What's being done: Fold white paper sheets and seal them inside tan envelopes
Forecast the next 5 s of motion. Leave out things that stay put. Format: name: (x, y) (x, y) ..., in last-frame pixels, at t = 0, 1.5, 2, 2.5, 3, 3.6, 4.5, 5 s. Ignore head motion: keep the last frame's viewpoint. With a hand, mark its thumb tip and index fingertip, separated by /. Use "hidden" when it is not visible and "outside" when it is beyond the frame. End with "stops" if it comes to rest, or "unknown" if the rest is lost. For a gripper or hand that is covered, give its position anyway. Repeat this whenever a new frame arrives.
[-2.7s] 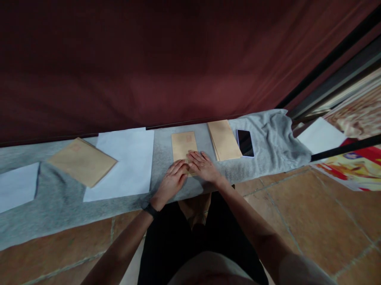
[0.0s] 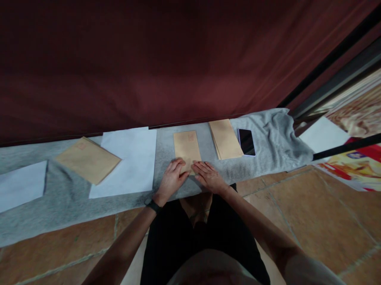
left hand: (188, 173)/(187, 165) (188, 173)/(188, 166) (187, 172)/(188, 166) (185, 171)/(188, 165) (205, 166)/(204, 154) (192, 160)/(188, 148) (198, 186)/(195, 171) (192, 188)/(190, 174)
right hand: (196, 177)/(191, 167) (195, 159)/(193, 151) (187, 191)/(188, 175) (197, 185)/(196, 172) (198, 184)/(196, 174) (198, 184)/(197, 171) (199, 185)/(197, 172) (186, 179)/(182, 169)

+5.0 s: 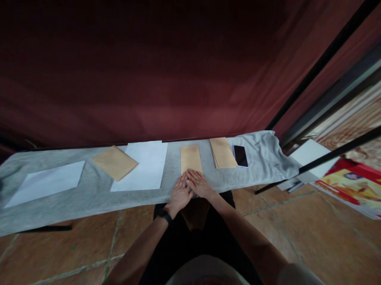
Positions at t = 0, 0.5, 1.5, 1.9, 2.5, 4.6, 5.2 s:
left hand: (193, 189)/(192, 179) (196, 190)/(195, 177) (197, 192)/(193, 180) (197, 191)/(194, 177) (196, 191)/(194, 177) (187, 178)/(187, 170) (198, 176)/(199, 169)
right hand: (188, 181)/(186, 174) (190, 167)/(188, 161) (186, 178)/(181, 173) (185, 168)/(181, 163) (188, 163)/(188, 156) unknown

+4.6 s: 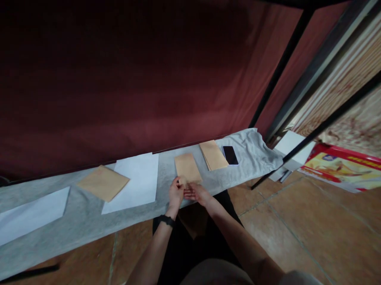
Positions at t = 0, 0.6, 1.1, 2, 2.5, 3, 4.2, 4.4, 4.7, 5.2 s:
left hand: (183, 185)/(181, 178) (193, 182)/(193, 175) (194, 166)/(193, 159) (195, 181)/(197, 172) (195, 168)/(195, 160) (196, 182)/(199, 174) (195, 200)/(197, 185) (195, 200)/(196, 186) (195, 200)/(196, 188) (194, 201)/(191, 185)

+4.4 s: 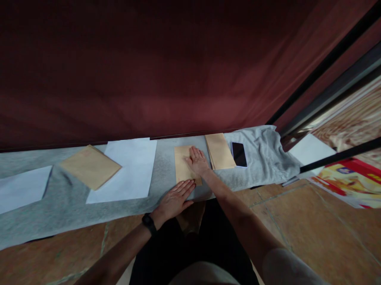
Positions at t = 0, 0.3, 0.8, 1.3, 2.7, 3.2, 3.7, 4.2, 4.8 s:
left hand: (193, 202)/(196, 186) (193, 202)/(195, 187) (191, 202)/(190, 184) (197, 175)/(195, 164) (186, 176)/(183, 165) (197, 192)/(192, 176) (188, 191)/(186, 178) (197, 178)/(196, 167) (197, 166)/(195, 156)
right hand: (187, 159)/(191, 150) (189, 172)/(190, 161) (193, 189)/(195, 176) (194, 190)/(196, 177) (194, 190)/(196, 176) (197, 189)/(196, 176) (191, 197)/(190, 185) stops

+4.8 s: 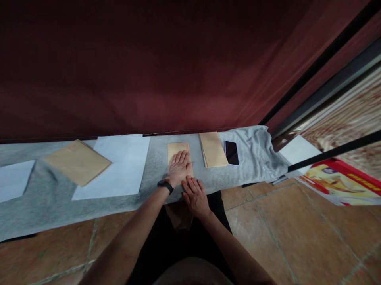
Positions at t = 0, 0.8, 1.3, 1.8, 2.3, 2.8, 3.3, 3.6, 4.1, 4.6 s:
left hand: (189, 164)/(188, 154) (179, 169)/(174, 158) (178, 186)/(180, 174) (180, 191)/(182, 178) (180, 195)/(183, 182) (180, 196)/(184, 181) (180, 196)/(183, 183) (180, 195)/(184, 182) (181, 190)/(180, 177) (190, 168)/(190, 157)
right hand: (184, 194)/(182, 182) (184, 193)/(185, 180) (185, 188)/(184, 178) (182, 179)/(184, 167) (180, 172)/(179, 163) (175, 163)/(173, 154) (179, 181)/(178, 169) (183, 195)/(184, 180) stops

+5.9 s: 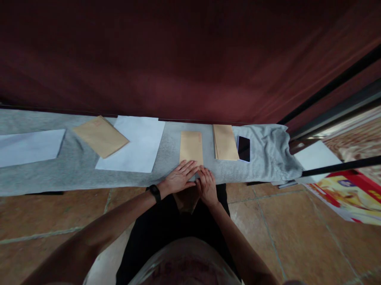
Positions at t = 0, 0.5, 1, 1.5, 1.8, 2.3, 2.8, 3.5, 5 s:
tan envelope: (191, 150) (191, 150) (191, 150) (191, 149) (190, 138) (188, 152) (190, 151) stops
left hand: (196, 185)/(200, 168) (192, 183)/(195, 169) (180, 172)/(186, 167) (185, 170)/(189, 167) (188, 158)/(191, 160) (194, 170)/(194, 174) (195, 179)/(193, 166) (194, 155)/(193, 144) (199, 164)/(202, 155)
right hand: (198, 181)/(197, 170) (197, 180)/(197, 169) (198, 176)/(196, 167) (200, 170)/(200, 163) (207, 162)/(203, 159) (196, 168)/(194, 164) (200, 167)/(201, 160) (191, 179)/(192, 167) (191, 179)/(193, 169)

